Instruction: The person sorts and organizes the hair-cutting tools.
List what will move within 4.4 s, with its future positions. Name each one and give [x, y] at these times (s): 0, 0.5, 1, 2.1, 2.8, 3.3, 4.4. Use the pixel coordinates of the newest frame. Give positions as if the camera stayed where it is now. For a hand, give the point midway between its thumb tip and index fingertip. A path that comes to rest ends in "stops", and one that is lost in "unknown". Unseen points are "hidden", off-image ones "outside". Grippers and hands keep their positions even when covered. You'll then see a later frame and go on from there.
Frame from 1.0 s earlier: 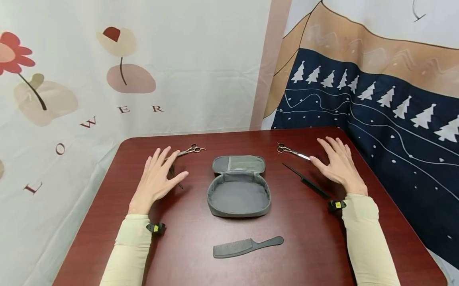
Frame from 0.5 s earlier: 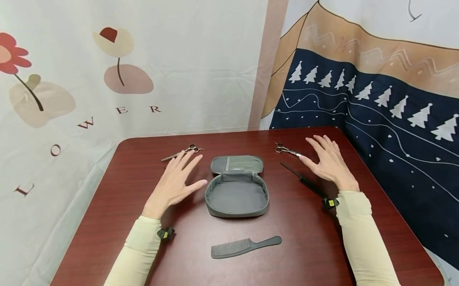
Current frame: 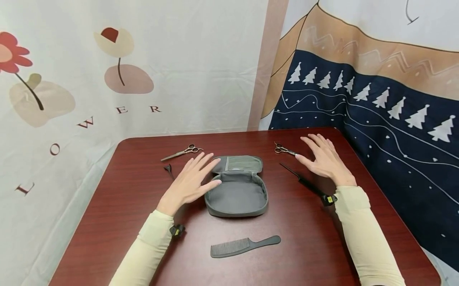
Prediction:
left hand: [213, 171] [223, 176] stops
right hand: [294, 147] [295, 147] [290, 148] [288, 154] [290, 157] [291, 158] [291, 153]

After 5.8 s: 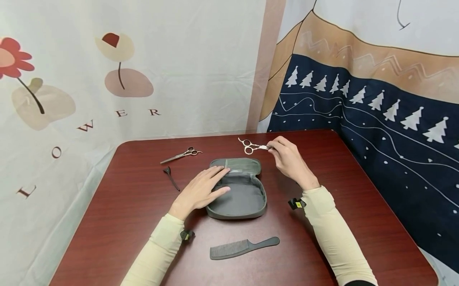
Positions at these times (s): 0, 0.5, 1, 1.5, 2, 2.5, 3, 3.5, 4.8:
silver hair scissors: [259, 147] [250, 149] [250, 152] [247, 155] [243, 157] [238, 162] [235, 165] [234, 166] [232, 169]
right hand: [262, 148] [254, 151] [254, 153] [252, 154] [250, 156] [244, 161] [242, 163] [243, 165] [238, 167]

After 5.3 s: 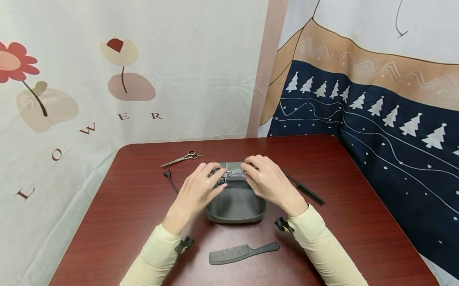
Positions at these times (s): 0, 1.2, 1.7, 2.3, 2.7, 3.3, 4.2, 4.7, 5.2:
silver hair scissors: [232, 172] [228, 169] [224, 168] [221, 169] [217, 170] [216, 169] [209, 166] [205, 167] [203, 167]
left hand: [220, 179] [212, 177] [208, 176] [205, 178] [202, 178] [203, 177] [196, 171] [191, 173] [189, 173]
right hand: [235, 172] [240, 163] [249, 157] [255, 157] [256, 160] [257, 165] [251, 169] stops

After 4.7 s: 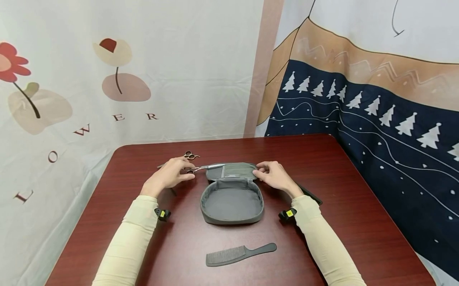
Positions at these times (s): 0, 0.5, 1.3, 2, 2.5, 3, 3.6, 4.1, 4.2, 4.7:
silver hair scissors: [202, 168] [200, 168] [205, 166] [211, 166] [214, 166] [216, 166] [219, 165] stops
left hand: [187, 174] [186, 174] [193, 169] [200, 168] [203, 168] [206, 167] [211, 167] [215, 167] stops

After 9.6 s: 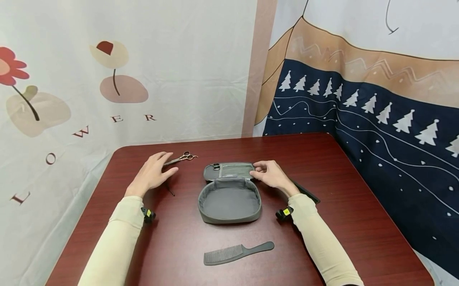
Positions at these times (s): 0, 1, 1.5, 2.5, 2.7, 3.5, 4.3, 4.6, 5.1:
silver thinning scissors: [177, 160] [177, 160] [178, 159] [177, 160] [177, 161] [182, 153] [196, 142] [205, 140] [221, 140]
left hand: [167, 161] [162, 164] [161, 165] [162, 166] [162, 166] [166, 158] [181, 148] [191, 147] [207, 147]
right hand: [245, 169] [245, 169] [245, 169] [245, 169] [245, 169] [245, 169] [246, 167] [249, 159] [247, 150]

